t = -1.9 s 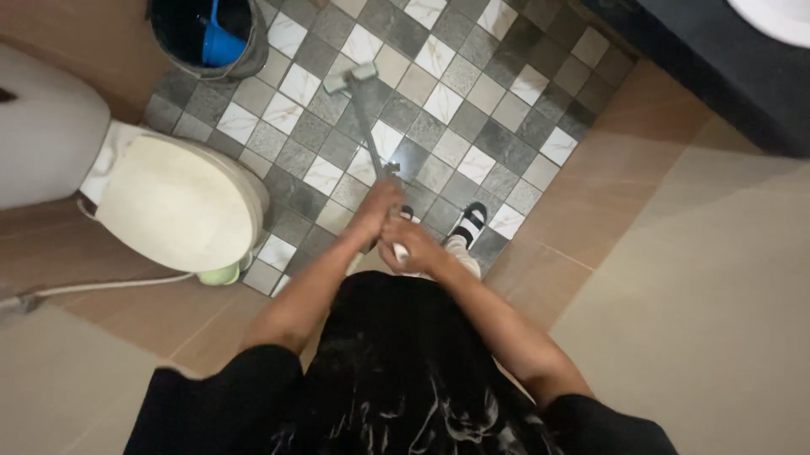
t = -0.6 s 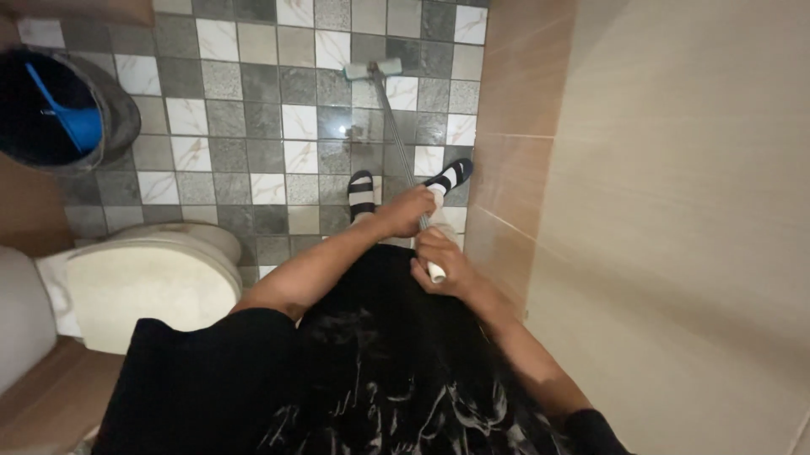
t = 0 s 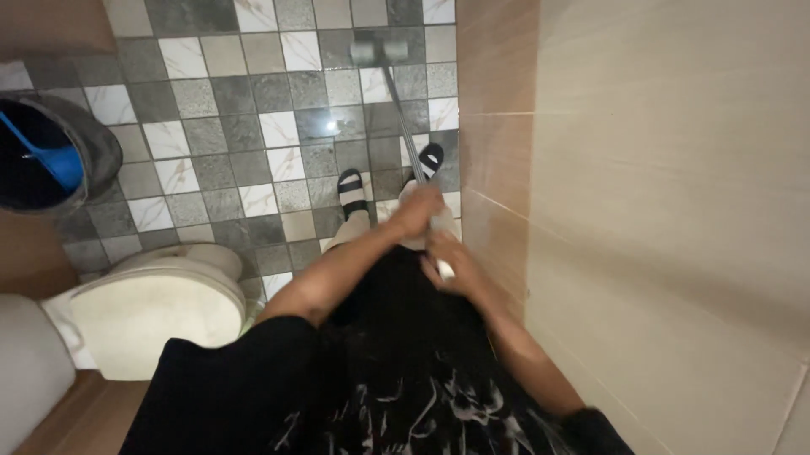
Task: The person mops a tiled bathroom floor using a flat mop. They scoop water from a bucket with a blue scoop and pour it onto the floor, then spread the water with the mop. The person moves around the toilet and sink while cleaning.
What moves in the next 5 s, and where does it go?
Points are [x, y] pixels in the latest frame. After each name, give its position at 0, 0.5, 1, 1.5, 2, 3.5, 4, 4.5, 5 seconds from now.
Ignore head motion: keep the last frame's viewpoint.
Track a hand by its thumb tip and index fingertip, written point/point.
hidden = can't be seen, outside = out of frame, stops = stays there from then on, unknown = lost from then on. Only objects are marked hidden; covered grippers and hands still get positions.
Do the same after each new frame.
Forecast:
long-handled flat mop: [409, 145] [443, 166] [437, 132] [462, 138] [503, 175] [569, 67] [576, 20] [558, 33] [556, 42]
left hand: [442, 216]/[446, 206] [465, 247]/[470, 219] [446, 198]/[448, 186] [460, 210]/[464, 190] [508, 245]/[509, 230] [574, 178]/[571, 165] [559, 98]/[556, 82] [553, 116]/[556, 90] [544, 140]/[551, 107]
right hand: [421, 264]/[436, 270] [451, 275]/[470, 281] [434, 252]/[450, 255] [461, 239]/[477, 246] [517, 264]/[539, 280] [610, 146]/[609, 178] [582, 63]/[581, 85] [566, 91]/[570, 108] [581, 130]/[596, 152]

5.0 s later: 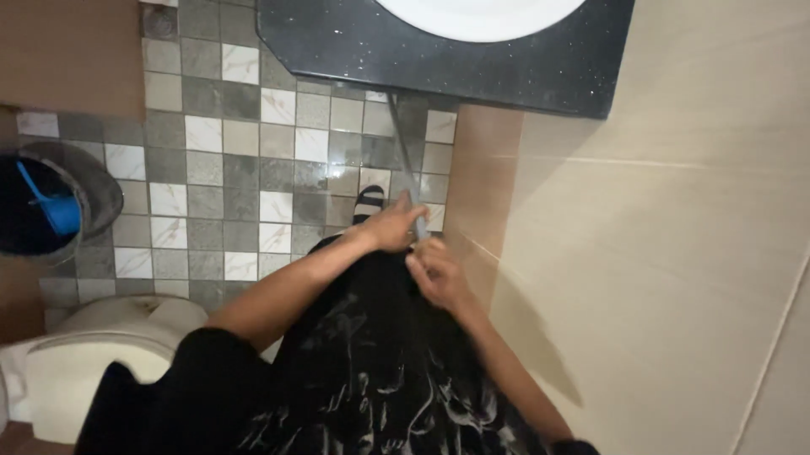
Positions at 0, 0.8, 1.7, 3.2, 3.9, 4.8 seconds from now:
long-handled flat mop: [406, 162] [351, 121] [364, 175] [353, 182] [409, 189] [417, 215]
left hand: [416, 239]/[426, 209] [379, 197]/[376, 161] [402, 231]/[394, 221] [372, 250]/[366, 229] [409, 250]/[412, 243] [424, 272]/[435, 259]
right hand: [405, 253]/[421, 273] [346, 197]/[364, 205] [362, 268]/[382, 270] [329, 284]/[348, 284] [379, 284]/[383, 285] [406, 302]/[410, 301]

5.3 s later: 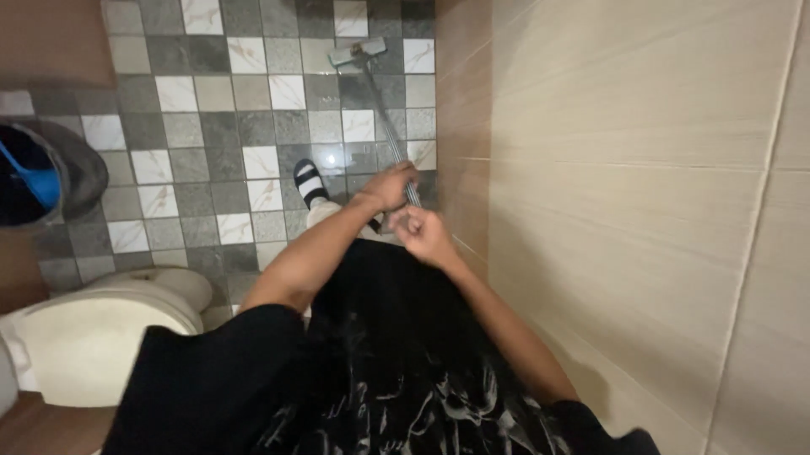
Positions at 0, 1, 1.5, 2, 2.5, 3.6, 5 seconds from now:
long-handled flat mop: [389, 133] [321, 181] [314, 203] [224, 182] [212, 192] [180, 257] [142, 287]
left hand: [407, 200]/[417, 184] [399, 228]/[384, 198] [387, 227]/[391, 218] [310, 191]/[311, 188] [321, 200]/[297, 181] [275, 213]/[273, 227] [221, 247]/[224, 244]
right hand: [395, 228]/[400, 227] [382, 247]/[384, 245] [383, 274]/[389, 269] [301, 234]/[298, 228] [268, 223]/[273, 224] [238, 274]/[234, 267] [178, 323]/[197, 313]

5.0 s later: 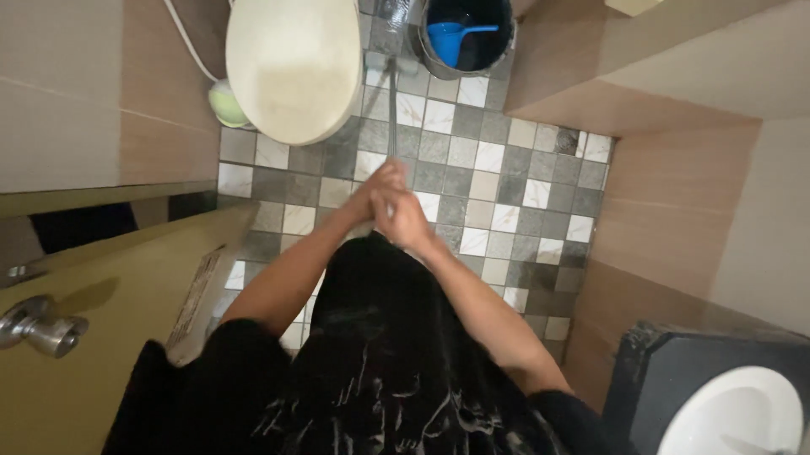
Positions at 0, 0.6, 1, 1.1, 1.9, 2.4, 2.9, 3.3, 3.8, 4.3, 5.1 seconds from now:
long-handled flat mop: [392, 133] [391, 176] [385, 168] [384, 195] [402, 188] [429, 212] [474, 262] [504, 257] [508, 211] [484, 206] [530, 143]
left hand: [403, 190]/[403, 192] [406, 246]/[417, 221] [406, 244]/[416, 228] [409, 249]/[417, 238] [415, 244]/[418, 244] [435, 278]/[438, 263] [452, 315]/[452, 305] [485, 314]/[493, 301] [481, 273]/[495, 259] [450, 258]/[457, 254] [489, 203]/[490, 201]
right hand: [375, 198]/[377, 210] [394, 240]/[389, 253] [398, 239]/[396, 243] [386, 266]/[392, 271] [373, 274]/[382, 286] [407, 299]/[413, 306] [441, 319]/[443, 324] [468, 311]/[469, 316] [473, 269]/[471, 286] [440, 250]/[442, 262] [480, 175]/[477, 191]

